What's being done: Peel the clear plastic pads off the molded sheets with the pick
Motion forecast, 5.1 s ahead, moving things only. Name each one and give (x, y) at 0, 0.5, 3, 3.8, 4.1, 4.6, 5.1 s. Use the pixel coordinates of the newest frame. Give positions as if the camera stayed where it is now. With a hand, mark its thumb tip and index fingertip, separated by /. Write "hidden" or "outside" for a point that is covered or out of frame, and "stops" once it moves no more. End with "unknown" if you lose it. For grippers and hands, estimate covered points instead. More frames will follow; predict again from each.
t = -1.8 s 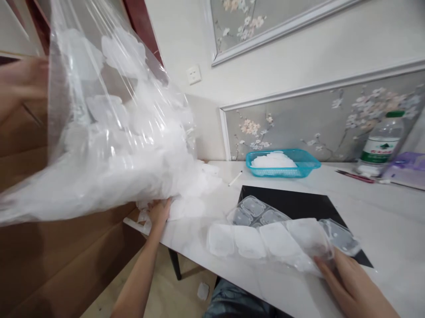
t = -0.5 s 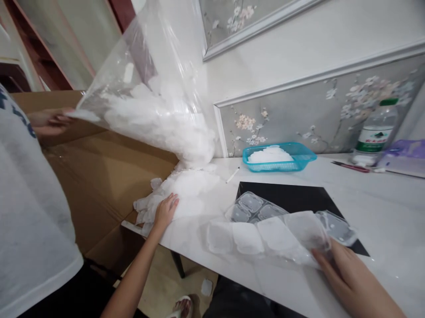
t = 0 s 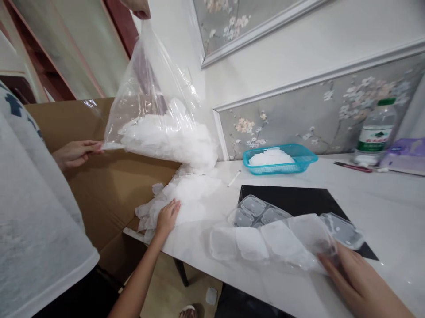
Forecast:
long translucent white molded sheet: (272, 242) (272, 242) (282, 230) stops
heap of whitish plastic pads: (181, 198) (181, 198) (181, 198) (181, 198) (181, 198) (181, 198) (193, 182)
left hand: (181, 205)/(180, 203) (180, 205)/(179, 203) (289, 192)/(286, 186) (289, 191)/(288, 187) (288, 190)/(288, 188) (288, 191)/(284, 185) (251, 179)/(246, 173)
right hand: (319, 254)/(314, 237) (319, 253)/(314, 236) (186, 286)/(176, 282) (200, 308)/(185, 285) (200, 306)/(189, 288) (210, 304)/(184, 268) (278, 246)/(270, 239)

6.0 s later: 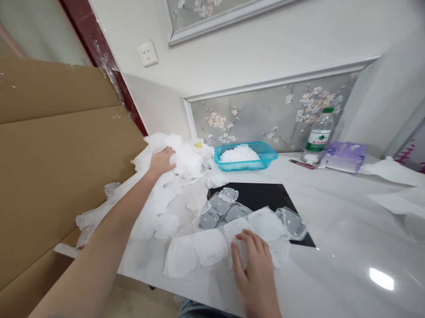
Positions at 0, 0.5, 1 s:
heap of whitish plastic pads: (159, 184) (158, 185) (159, 193)
left hand: (175, 163)/(175, 152) (156, 157)/(152, 149) (187, 164)/(185, 154)
right hand: (234, 244)/(235, 239) (226, 247)/(233, 239) (227, 247)/(229, 238)

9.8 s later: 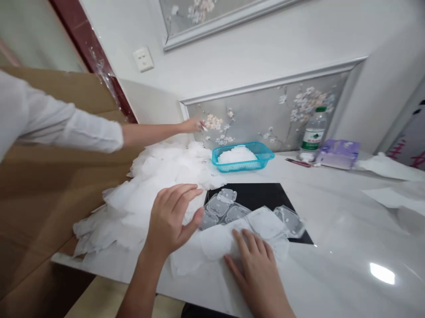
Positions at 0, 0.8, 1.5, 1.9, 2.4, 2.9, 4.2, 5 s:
heap of whitish plastic pads: (149, 193) (153, 188) (158, 187) (157, 187) (157, 188) (157, 187) (157, 194) (152, 194)
left hand: (197, 207)/(202, 193) (208, 182)/(206, 178) (170, 161)/(166, 158) (206, 213)/(211, 195) (170, 180)/(169, 172) (176, 183)/(180, 180) (139, 175)/(136, 170) (183, 233)/(192, 217)

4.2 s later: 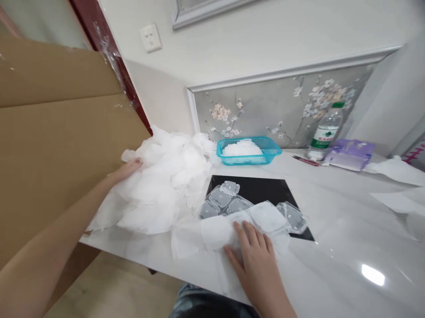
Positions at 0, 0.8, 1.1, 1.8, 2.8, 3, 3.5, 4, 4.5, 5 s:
long translucent white molded sheet: (230, 230) (230, 230) (230, 230) (230, 230) (230, 230) (230, 230) (230, 230) (300, 206) (317, 210) (317, 210)
heap of whitish plastic pads: (159, 181) (156, 181) (159, 174) (149, 169) (152, 176) (159, 176) stops
clear molded sheet of pads: (227, 204) (227, 204) (227, 204) (227, 204) (227, 204) (227, 204) (227, 204) (263, 216) (289, 211) (289, 211)
small clear plastic pad: (230, 188) (230, 188) (230, 188) (230, 188) (230, 188) (230, 188) (230, 188) (230, 188) (234, 200) (229, 206)
handful of clear plastic pads: hidden hidden hidden hidden hidden hidden (180, 201) (183, 202) (212, 190) (213, 208)
left hand: (141, 161)/(139, 156) (183, 220)/(193, 206) (158, 194)/(169, 184) (206, 183)/(204, 179) (204, 172)/(201, 171) (200, 177)/(200, 179) (173, 205)/(184, 194) (175, 200)/(181, 200) (212, 183)/(211, 180) (220, 203)/(218, 201)
right hand: (230, 244)/(233, 224) (232, 243)/(234, 224) (232, 243)/(235, 225) (231, 241)/(232, 223) (231, 241)/(233, 223) (231, 241)/(234, 224) (232, 243)/(234, 225) (324, 188)/(305, 183) (236, 204)/(235, 189) (236, 211)/(237, 195)

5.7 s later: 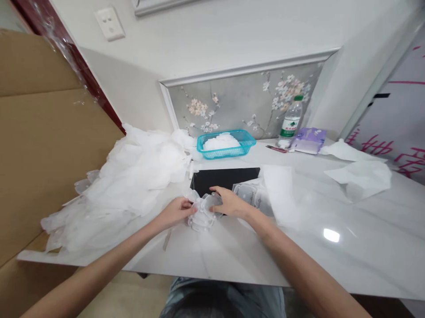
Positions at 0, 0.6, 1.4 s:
left hand: (201, 211)/(199, 210) (185, 195)/(174, 203) (194, 188)/(196, 197)
right hand: (210, 210)/(208, 192) (209, 218)/(203, 208) (205, 206)/(204, 202)

